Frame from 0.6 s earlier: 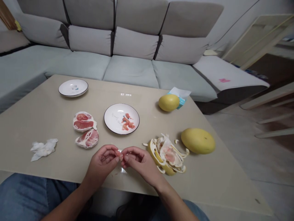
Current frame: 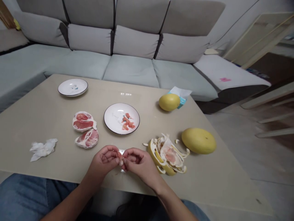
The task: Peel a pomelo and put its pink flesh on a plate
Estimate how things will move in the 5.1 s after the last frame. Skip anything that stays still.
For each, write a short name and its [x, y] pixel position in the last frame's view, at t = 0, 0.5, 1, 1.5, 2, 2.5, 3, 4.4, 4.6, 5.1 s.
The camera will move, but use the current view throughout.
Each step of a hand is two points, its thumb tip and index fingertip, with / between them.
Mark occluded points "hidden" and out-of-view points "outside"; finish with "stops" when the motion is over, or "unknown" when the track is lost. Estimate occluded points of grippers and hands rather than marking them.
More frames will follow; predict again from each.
small pomelo scrap with membrane: [121, 158] [120, 161] [112, 161] [112, 162] [160, 155] hidden hidden hidden hidden hidden
left hand: [121, 158]/[117, 151] [120, 158]/[120, 152] [113, 160]/[112, 155] [112, 160]/[111, 155] [162, 157]/[161, 150] [106, 153]/[110, 145] [112, 174]/[117, 177] [153, 159]/[156, 160] [160, 156]/[162, 157] [85, 141]/[84, 136]
right hand: [121, 159]/[123, 159] [122, 159]/[122, 159] [133, 128]/[129, 129] [147, 133]/[138, 130] [196, 154]/[188, 149] [187, 155]/[178, 151] [171, 155]/[163, 152] [174, 156]/[167, 152] [181, 157]/[175, 153] [160, 157]/[153, 154]

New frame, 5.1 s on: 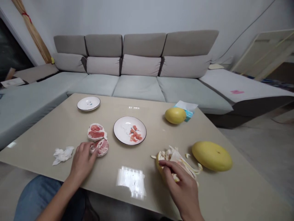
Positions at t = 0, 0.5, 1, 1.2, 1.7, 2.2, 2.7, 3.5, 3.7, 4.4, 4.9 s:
peeled pomelo chunk: [100, 148] [104, 157] [119, 168] [121, 170] [122, 171] [121, 174] [121, 174] [123, 166] [124, 169] [122, 172] [121, 178]
left hand: [98, 149]/[97, 144] [104, 160]/[102, 148] [119, 172]/[116, 156] [120, 175]/[117, 156] [123, 171]/[122, 159] [124, 178]/[122, 162] [123, 182]/[122, 163] [128, 167]/[125, 157] [130, 170]/[126, 160] [130, 177]/[126, 164] [128, 183]/[125, 174]
right hand: [165, 166]/[159, 164] [135, 169]/[132, 166] [121, 179]/[127, 154] [124, 180]/[129, 155] [125, 177]/[129, 156] [127, 182]/[128, 156] [128, 186]/[126, 159] [129, 172]/[133, 154] [130, 176]/[129, 156] [128, 180]/[126, 164] [133, 187]/[124, 172]

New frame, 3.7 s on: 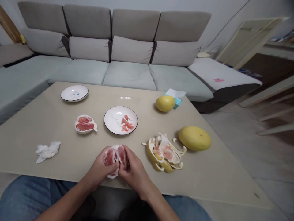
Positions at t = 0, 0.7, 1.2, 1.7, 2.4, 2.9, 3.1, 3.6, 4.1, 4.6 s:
peeled pomelo chunk: [115, 160] [114, 163] [112, 169] [113, 166] [113, 168] [111, 169] [111, 169] [105, 185] [98, 187] [99, 160]
tapered pomelo segment: hidden hidden hidden hidden hidden hidden hidden [133, 176] [139, 180] [129, 149]
left hand: [121, 160]/[118, 150] [121, 166]/[117, 154] [119, 173]/[117, 163] [120, 170]/[115, 162] [119, 174]/[116, 164] [117, 177]/[119, 167] [118, 177]/[121, 168] [112, 191]/[115, 189] [96, 195]/[103, 193] [104, 161]/[108, 154]
right hand: [122, 165]/[120, 146] [120, 169]/[118, 154] [125, 175]/[116, 163] [123, 167]/[120, 153] [123, 164]/[119, 153] [122, 166]/[119, 159] [123, 167]/[121, 163] [129, 182]/[129, 184] [138, 187]/[126, 181] [130, 150]/[128, 149]

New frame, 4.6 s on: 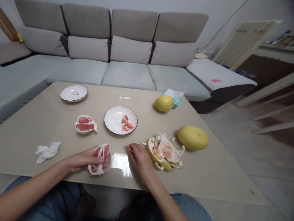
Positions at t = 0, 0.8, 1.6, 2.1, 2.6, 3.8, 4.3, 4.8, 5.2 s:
peeled pomelo chunk: [100, 160] [113, 160] [113, 173] [116, 165] [116, 171] [117, 166] [111, 162] [118, 170] [118, 172]
tapered pomelo segment: [130, 149] [135, 143] stops
left hand: [105, 161]/[108, 154] [115, 166]/[117, 149] [110, 164]/[116, 155] [115, 178]/[118, 154] [118, 181]/[122, 163] [116, 176]/[120, 158] [113, 159]/[117, 151] [119, 170]/[121, 158] [116, 169]/[119, 165]
right hand: [130, 150]/[128, 149] [123, 162]/[125, 146] [123, 177]/[115, 175] [122, 171]/[119, 159] [125, 177]/[118, 165] [126, 177]/[120, 159] [125, 168]/[123, 151] [118, 170]/[119, 162] [119, 172]/[118, 164]

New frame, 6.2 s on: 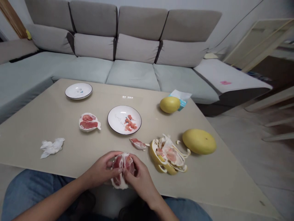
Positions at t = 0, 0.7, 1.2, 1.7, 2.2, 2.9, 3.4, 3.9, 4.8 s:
peeled pomelo chunk: [122, 169] [121, 164] [119, 164] [121, 168] [122, 168] [122, 169] [126, 175] [130, 181] [126, 161]
pomelo segment with white pith edges: hidden hidden hidden hidden hidden hidden [109, 180] [107, 176] [102, 151]
left hand: [123, 168]/[123, 155] [121, 165]/[122, 150] [124, 173]/[118, 149] [123, 177]/[122, 158] [119, 177]/[122, 162] [120, 182]/[123, 168] [107, 190]/[124, 176] [99, 190]/[116, 177] unknown
right hand: [123, 167]/[122, 158] [123, 170]/[123, 155] [121, 172]/[121, 155] [121, 180]/[119, 162] [121, 180]/[122, 164] [124, 183]/[122, 167] [136, 195]/[126, 177] [134, 194]/[126, 181] [121, 169]/[123, 160]

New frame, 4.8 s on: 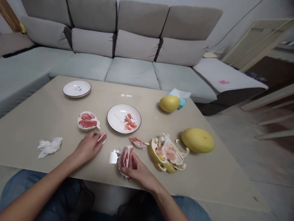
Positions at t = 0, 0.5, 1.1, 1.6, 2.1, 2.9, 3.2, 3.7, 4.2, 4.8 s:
pomelo segment with white pith edges: [102, 151] [99, 141] stops
right hand: [121, 169]/[123, 160] [121, 168]/[119, 160] [122, 165]/[123, 159] [120, 167]/[121, 158] [121, 167]/[123, 160] [123, 165]/[124, 159] [125, 162]/[125, 154] [132, 155]/[127, 151] [132, 157]/[126, 156] [135, 156]/[126, 157]

